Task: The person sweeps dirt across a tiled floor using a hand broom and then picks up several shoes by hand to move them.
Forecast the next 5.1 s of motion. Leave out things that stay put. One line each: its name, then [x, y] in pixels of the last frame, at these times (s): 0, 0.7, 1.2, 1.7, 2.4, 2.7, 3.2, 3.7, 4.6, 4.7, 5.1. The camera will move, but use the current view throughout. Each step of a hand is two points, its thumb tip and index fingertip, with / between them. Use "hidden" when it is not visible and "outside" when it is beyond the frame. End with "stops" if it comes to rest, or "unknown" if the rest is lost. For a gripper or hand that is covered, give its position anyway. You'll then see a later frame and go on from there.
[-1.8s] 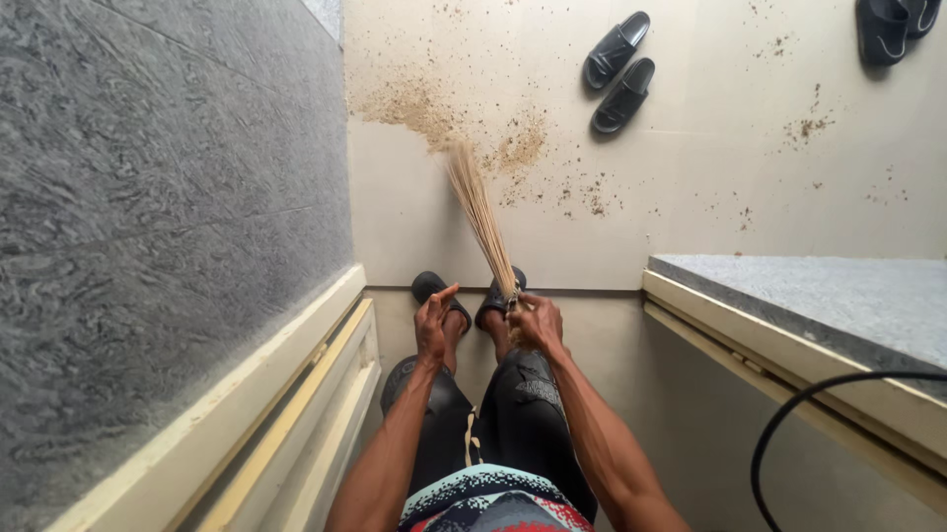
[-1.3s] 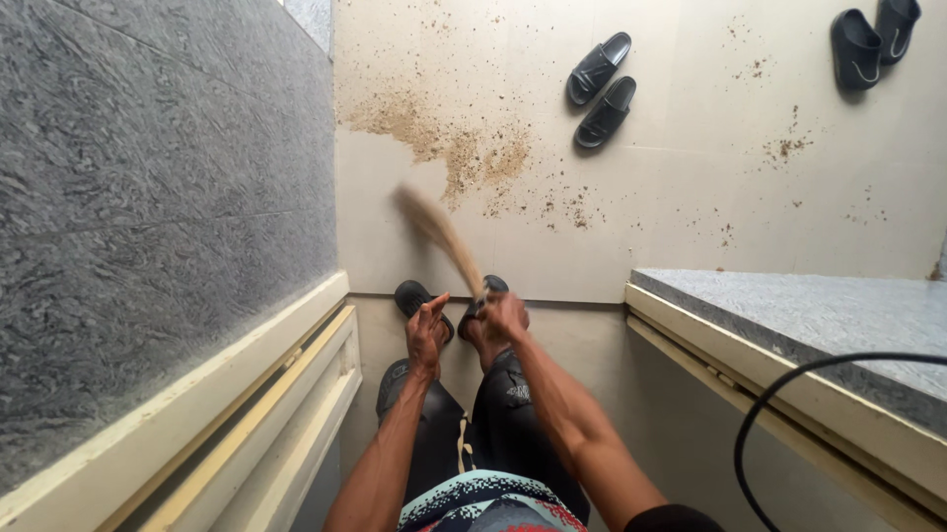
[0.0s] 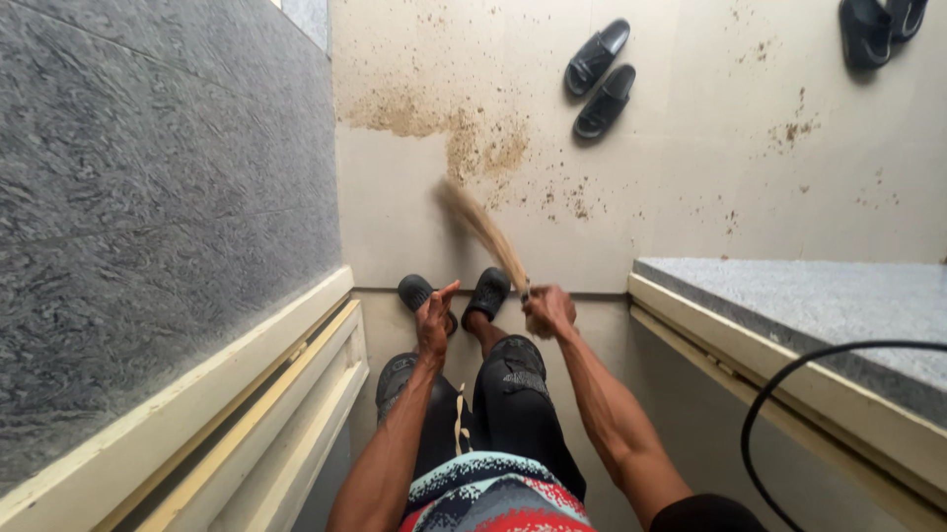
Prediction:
straw hand broom: [500, 250] [504, 225] [485, 234] [497, 274] [498, 256] [518, 225] [518, 247] [534, 231] [567, 202] [565, 186] [564, 99]
left hand: [432, 292]/[456, 283] [424, 289]/[447, 282] [432, 286]/[455, 279] [439, 285]/[461, 279] [442, 285]/[465, 280] [439, 288]/[461, 282] [465, 280]/[471, 268] [510, 228]/[520, 229] [548, 216]/[545, 200] [540, 204]/[553, 200] [542, 119]/[551, 142]
right hand: [526, 309]/[529, 294] [522, 288]/[530, 271] [502, 292]/[508, 276] [527, 341]/[529, 319] [518, 317]/[522, 300] [536, 300]/[538, 281] [531, 313]/[541, 296] [551, 257]/[534, 260] [586, 242]/[553, 237] [572, 242]/[554, 228] [541, 157]/[542, 154]

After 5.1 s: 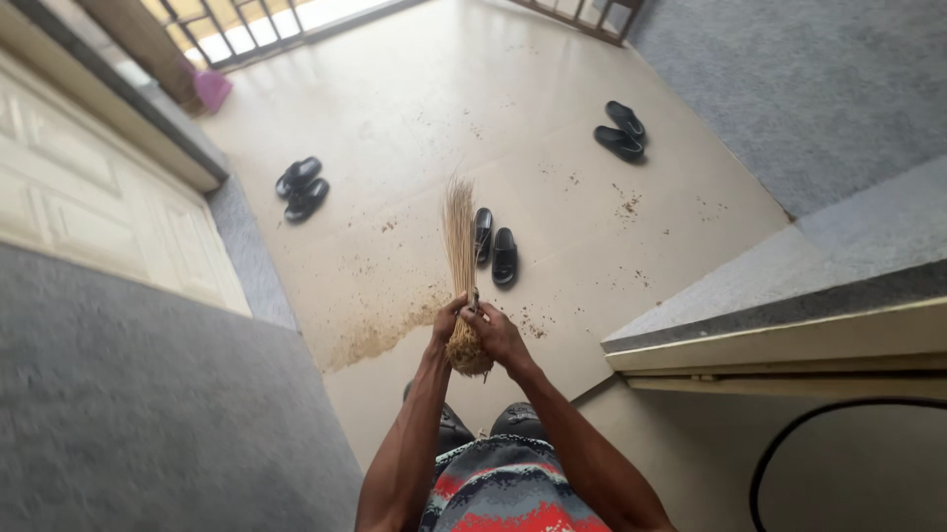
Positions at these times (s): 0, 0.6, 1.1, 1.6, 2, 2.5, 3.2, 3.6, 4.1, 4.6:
straw hand broom: [465, 278] [450, 259] [472, 264] [487, 290] [500, 300] [496, 284] [504, 253] [499, 252] [494, 277] [502, 318]
left hand: [461, 293]/[474, 302] [459, 285]/[471, 292] [476, 291]/[484, 301] [490, 313]/[495, 322] [501, 323]/[507, 332] [498, 309]/[504, 321] [493, 279]/[502, 297] [487, 292]/[490, 299] [488, 316]/[480, 322] [487, 361]/[482, 363]
right hand: [467, 312]/[470, 311] [434, 301]/[463, 288] [436, 328]/[479, 301] [463, 358]/[494, 334] [484, 375]/[507, 348] [473, 340]/[490, 329] [487, 282]/[506, 286] [461, 311]/[501, 308] [424, 343]/[465, 340] [432, 384]/[440, 377]

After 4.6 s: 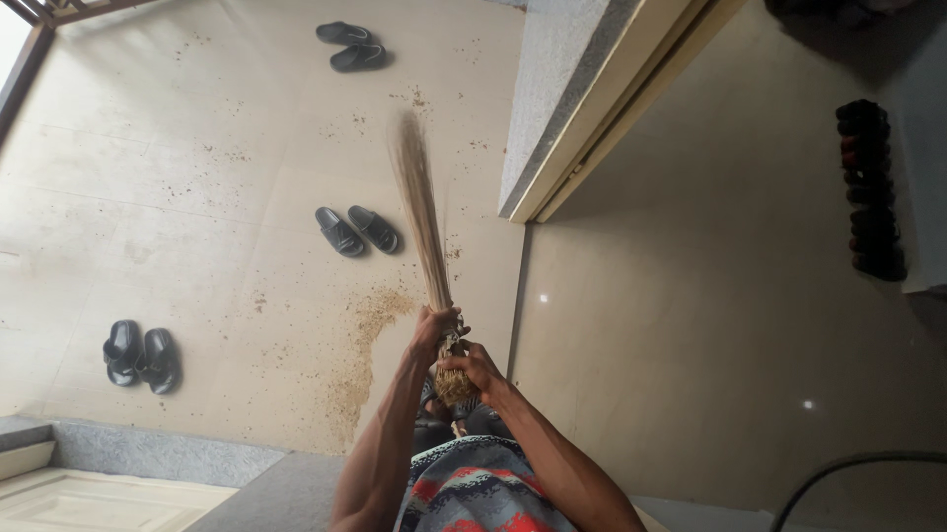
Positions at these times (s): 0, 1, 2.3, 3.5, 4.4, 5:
straw hand broom: [434, 269] [491, 369] [410, 348] [426, 321] [444, 298] [454, 287]
left hand: [456, 307]/[453, 312] [408, 343]/[419, 346] [377, 331]/[392, 335] [380, 317]/[395, 320] [399, 290]/[412, 295] [412, 284]/[424, 290]
right hand: [442, 364]/[439, 353] [471, 398]/[470, 403] [422, 409]/[428, 389] [431, 372]/[444, 357] [454, 349]/[464, 333] [460, 330]/[472, 319]

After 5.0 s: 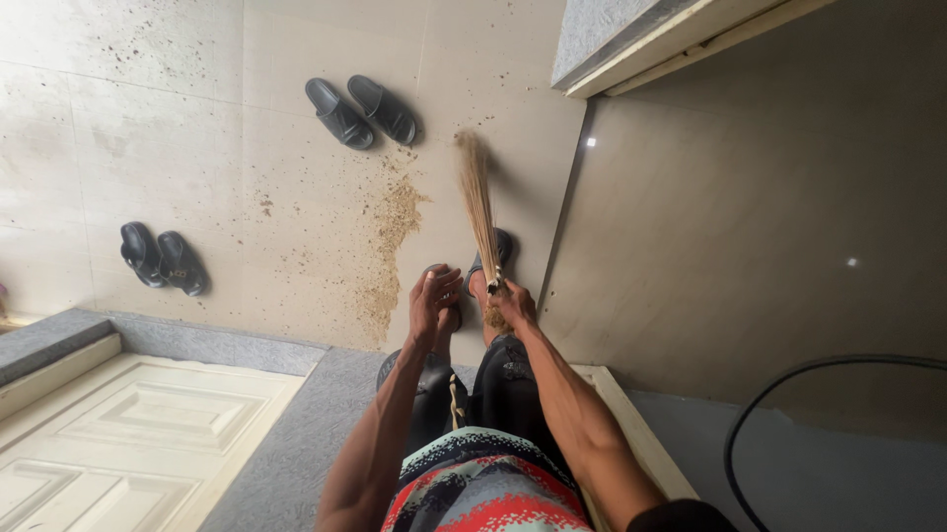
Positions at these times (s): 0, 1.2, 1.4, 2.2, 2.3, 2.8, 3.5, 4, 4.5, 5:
straw hand broom: [485, 238] [506, 221] [480, 207] [506, 186] [521, 190] [543, 176] [530, 160] [547, 187] [550, 179] [519, 157]
left hand: [429, 273]/[446, 267] [439, 257]/[455, 251] [443, 249]/[460, 244] [461, 227]/[476, 222] [463, 226]/[478, 221] [465, 197]/[479, 197] [451, 164]/[467, 168] [459, 156]/[476, 165] [463, 148]/[478, 159] [467, 155]/[483, 163]
right hand: [491, 301]/[506, 278] [505, 274]/[505, 263] [489, 269]/[496, 251] [516, 256]/[523, 232] [522, 264]/[533, 238] [532, 223]/[533, 216] [523, 217]/[534, 204] [531, 247]/[545, 233] [540, 250]/[561, 230] [524, 239]/[542, 212]

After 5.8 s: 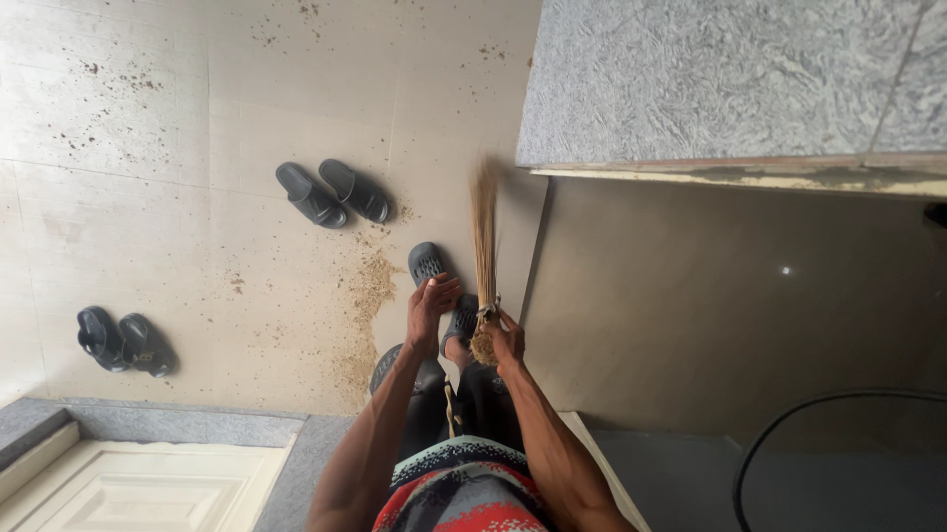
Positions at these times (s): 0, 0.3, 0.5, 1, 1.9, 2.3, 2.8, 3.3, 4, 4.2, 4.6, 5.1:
straw hand broom: [485, 266] [443, 257] [452, 250] [455, 226] [500, 230] [463, 208] [455, 217] [493, 196] [495, 183] [492, 166] [482, 181] [486, 192]
left hand: [432, 280]/[445, 275] [427, 274]/[442, 269] [422, 270]/[438, 265] [411, 255]/[428, 252] [419, 228]/[436, 227] [419, 227]/[437, 225] [409, 232]/[427, 228] [409, 226]/[428, 223] [420, 211]/[437, 208] stops
right hand: [484, 328]/[494, 307] [454, 313]/[459, 296] [465, 324]/[472, 296] [465, 288]/[477, 266] [490, 288]/[506, 272] [480, 272]/[485, 249] [468, 266]/[469, 254] [494, 246]/[497, 237] [498, 228]/[501, 219] [503, 237]/[513, 218] [490, 231]/[492, 219] [489, 249]/[504, 236]

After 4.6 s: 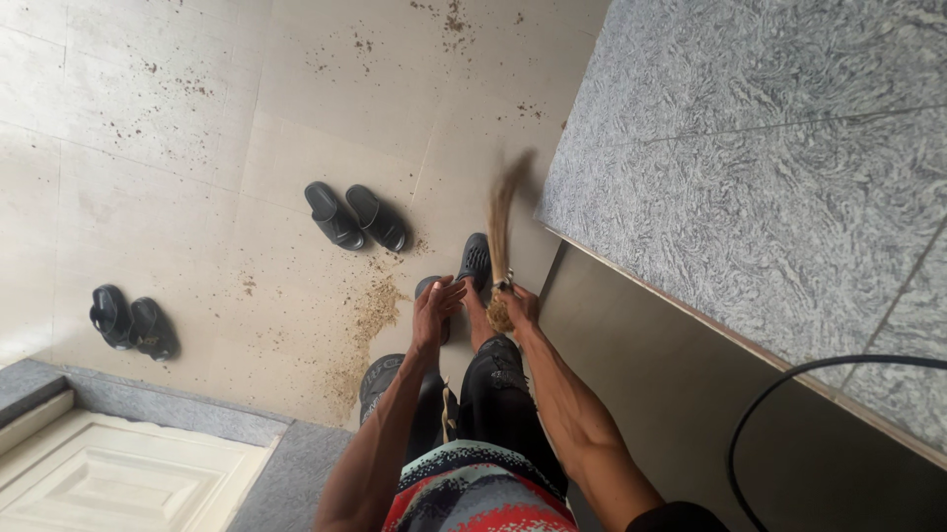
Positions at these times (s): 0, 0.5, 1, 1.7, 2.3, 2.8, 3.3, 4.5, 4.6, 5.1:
straw hand broom: [499, 247] [501, 258] [461, 229] [468, 220] [475, 225] [510, 220] [530, 215] [542, 192] [539, 205] [543, 200]
left hand: [435, 284]/[452, 278] [432, 284]/[449, 277] [427, 288]/[442, 280] [423, 278]/[440, 272] [427, 268]/[445, 262] [448, 255]/[464, 250] [471, 232]/[485, 227] [477, 193]/[488, 198] [479, 192]/[490, 197] [482, 186]/[493, 194]
right hand: [499, 296]/[502, 283] [495, 313]/[511, 300] [474, 305]/[485, 277] [480, 291]/[489, 266] [483, 294]/[490, 271] [513, 278]/[522, 260] [525, 262]/[526, 253] [522, 257]/[527, 246] [517, 260]/[529, 252] [526, 245]/[521, 248]

